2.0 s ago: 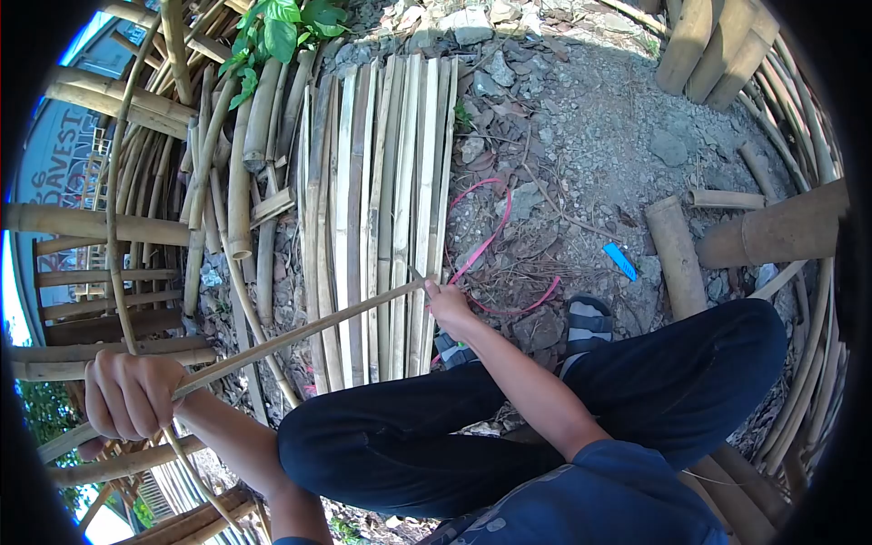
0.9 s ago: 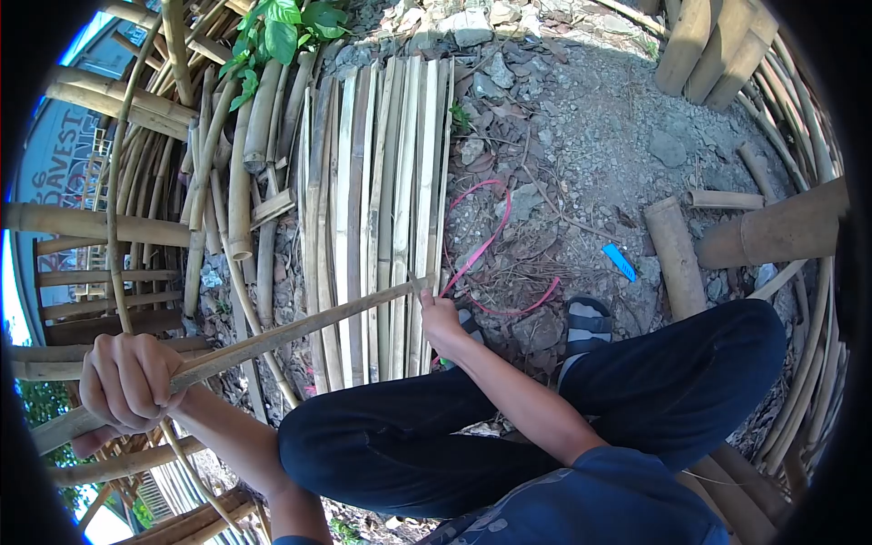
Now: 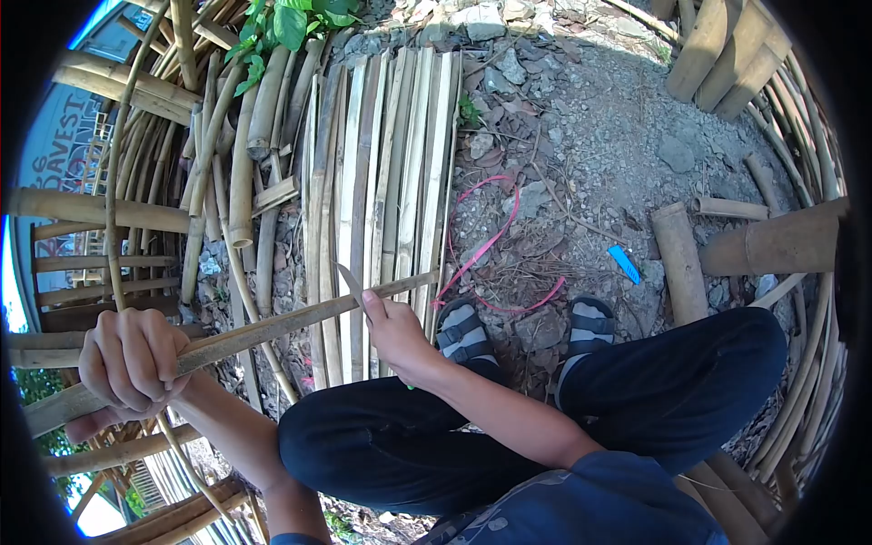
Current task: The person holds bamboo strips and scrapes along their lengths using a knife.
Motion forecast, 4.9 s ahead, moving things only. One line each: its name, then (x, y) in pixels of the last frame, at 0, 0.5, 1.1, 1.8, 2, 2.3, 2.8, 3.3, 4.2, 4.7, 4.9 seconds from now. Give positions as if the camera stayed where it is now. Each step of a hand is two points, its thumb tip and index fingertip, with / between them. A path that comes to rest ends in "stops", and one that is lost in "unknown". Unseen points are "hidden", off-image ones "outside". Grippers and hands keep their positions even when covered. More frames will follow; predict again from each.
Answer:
long bamboo strip: (225, 343) (223, 361) (231, 378) hidden hidden hidden outside (633, 41) (627, 72) (689, 13) (665, 29)
green-handled knife: (365, 302) (419, 285) (412, 288) (558, 139) (719, 172) (761, 88) (734, 103) (702, 132) (689, 139) (727, 69) (698, 54)
left hand: (77, 443)/(120, 404) (89, 461)/(122, 414) (101, 494)/(137, 436) unknown
right hand: (368, 292)/(367, 328) (423, 275)/(426, 300) (411, 278)/(410, 290) (373, 209)/(425, 116) (504, 215)/(550, 59) (712, 64)/(695, 68) (696, 93)/(702, 99) (667, 127)/(684, 139) (641, 133)/(658, 129) (656, 19)/(661, 35) (638, 10)/(647, 34)

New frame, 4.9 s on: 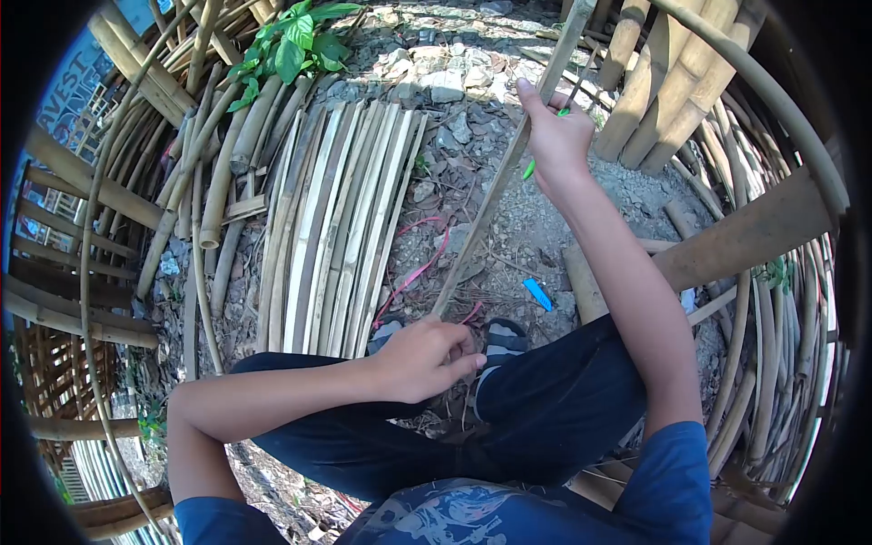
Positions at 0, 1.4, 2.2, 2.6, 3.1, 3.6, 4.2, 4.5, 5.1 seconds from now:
long bamboo strip: (542, 95) (160, 198) (275, 253) (249, 278) (250, 276) (243, 281) (242, 274) (235, 280) (233, 283)
green-handled knife: (565, 109) (459, 215) (460, 307) (435, 327) (426, 330) (435, 335) (419, 332) (436, 332) (417, 335)
right hand: (521, 85)/(532, 101) (428, 129)/(433, 172) (462, 303)/(451, 314) (437, 323)/(432, 337) (429, 325)/(417, 336) (438, 330)/(432, 341) (420, 329)/(410, 344) (435, 328)/(426, 341) (420, 329)/(413, 345)

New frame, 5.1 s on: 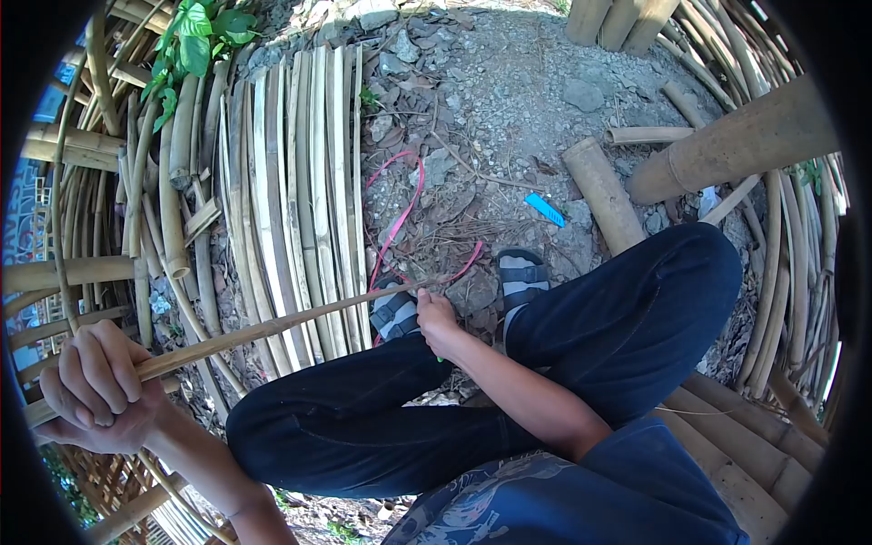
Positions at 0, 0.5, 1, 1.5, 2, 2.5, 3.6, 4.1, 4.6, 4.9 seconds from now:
long bamboo strip: (166, 362) (155, 352) (147, 351) (103, 332) (122, 324) (138, 304) (137, 302) (130, 315) (116, 330) (113, 339)
green-handled knife: (420, 294) (439, 290) (387, 290) (443, 234) (444, 233) (407, 237) (395, 238) (351, 245) (392, 244) (349, 252)
right hand: (420, 287)/(419, 307) (438, 281)/(434, 298) (389, 287)/(386, 304) (437, 229)/(432, 244) (442, 230)/(435, 244) (406, 235)/(409, 248) (393, 236)/(389, 255) (353, 243)/(350, 270) (394, 237)/(391, 262) (352, 251)/(349, 275)

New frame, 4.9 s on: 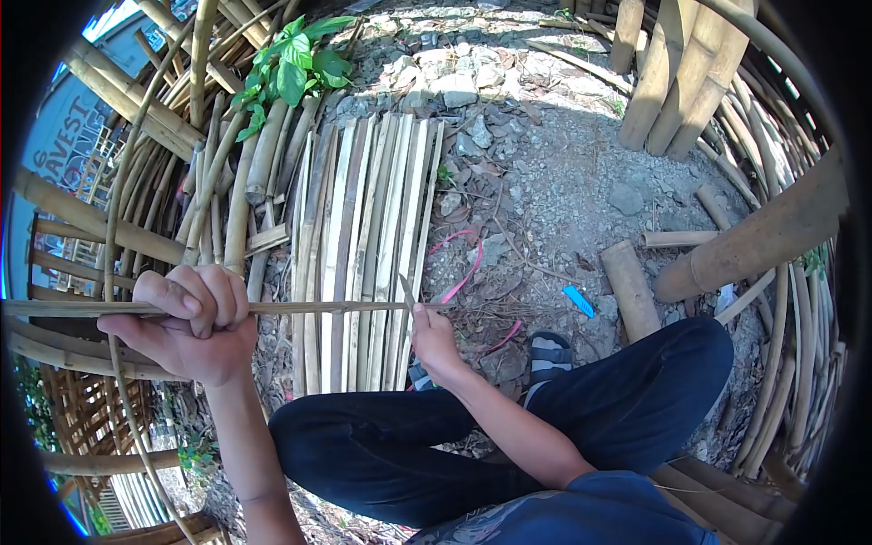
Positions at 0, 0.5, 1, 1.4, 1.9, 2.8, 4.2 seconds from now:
green-handled knife: (414, 307) (437, 311) (422, 315) (459, 308) (461, 319) (458, 319) (424, 310)
left hand: (102, 322)/(186, 316) (101, 336)/(182, 322) (102, 334)/(183, 319) (96, 341)/(186, 333) (98, 343)/(185, 342) (100, 343)/(185, 331) (100, 347)/(188, 330)
right hand: (418, 306)/(409, 325) (439, 310)/(431, 326) (425, 315)/(418, 336) (462, 308)/(451, 328) (463, 317)/(458, 330) (460, 319)/(450, 330) (426, 308)/(417, 328)

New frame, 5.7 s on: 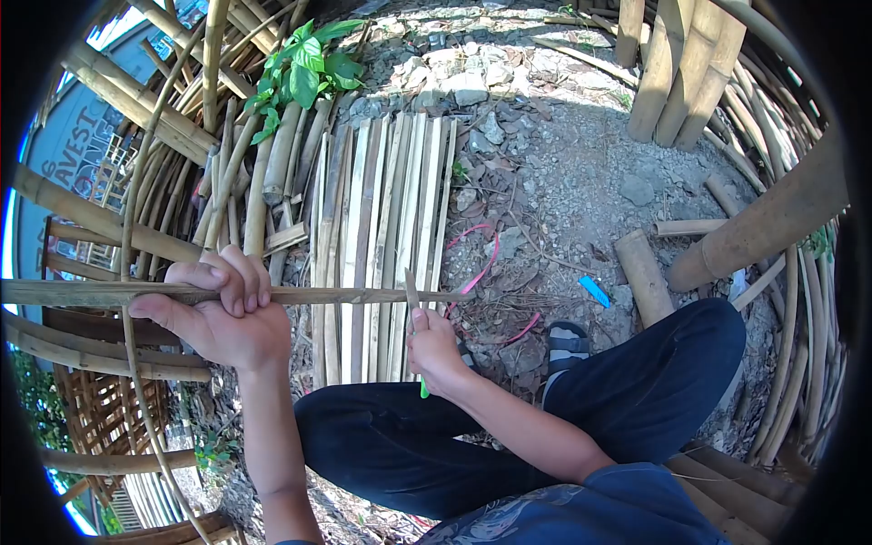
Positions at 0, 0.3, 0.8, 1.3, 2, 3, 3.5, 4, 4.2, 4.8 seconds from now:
long bamboo strip: (281, 296) (285, 301) (289, 297) (293, 298) (295, 300) (294, 293) (286, 288) (318, 322) (342, 341) (338, 339)
green-handled knife: (414, 308) (405, 313) (404, 314) (382, 305) (369, 310) (365, 303) (413, 293) (383, 334) (394, 346) (394, 338)
left hand: (134, 314)/(214, 286) (135, 317)/(222, 288) (136, 322)/(222, 288) (135, 322)/(222, 288) (134, 323)/(228, 293) (141, 306)/(229, 267) (146, 302)/(213, 242) (160, 377)/(238, 316) (184, 424)/(270, 373) (177, 415)/(260, 359)
right hand: (415, 307)/(409, 326) (407, 313)/(402, 336) (407, 312)/(400, 336) (385, 307)/(379, 333) (368, 309)/(370, 347) (372, 299)/(372, 338) (423, 301)/(423, 311) (398, 342)/(402, 361) (405, 357)/(422, 380) (408, 348)/(419, 370)

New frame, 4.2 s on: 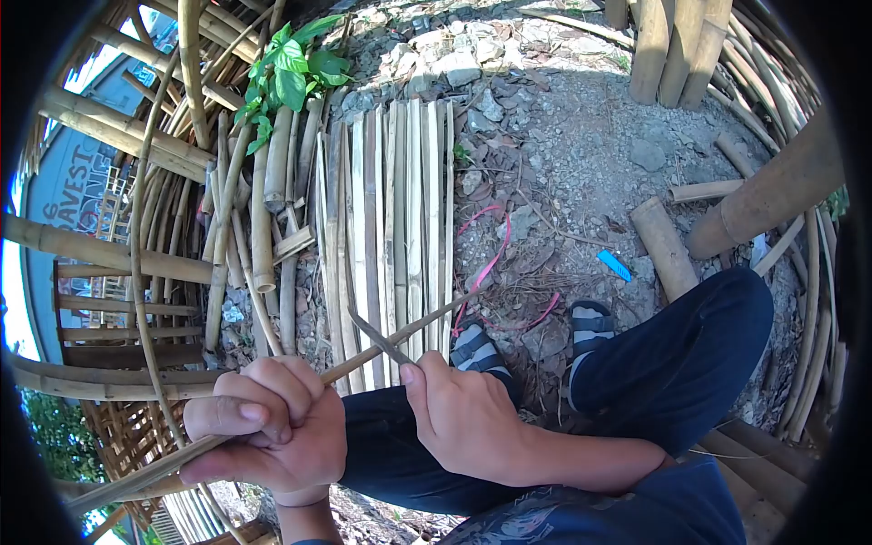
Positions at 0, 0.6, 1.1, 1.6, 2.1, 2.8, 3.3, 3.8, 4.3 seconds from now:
green-handled knife: (401, 358) (402, 348) (411, 336) (395, 349) (412, 335) (397, 347) (416, 331) (411, 333) (403, 347)
left hand: (183, 477)/(257, 420) (177, 467)/(246, 406) (174, 462)/(245, 399) (166, 450)/(234, 392) (170, 459)/(245, 398) (165, 449)/(238, 394) (164, 448)/(237, 390) (169, 454)/(242, 396) (169, 451)/(237, 391)
right hand: (413, 370)/(435, 390) (416, 358)/(432, 378) (420, 352)/(434, 370) (413, 358)/(430, 375) (416, 351)/(431, 371) (415, 352)/(433, 369) (427, 340)/(443, 363) (418, 351)/(435, 370) (419, 351)/(438, 369)

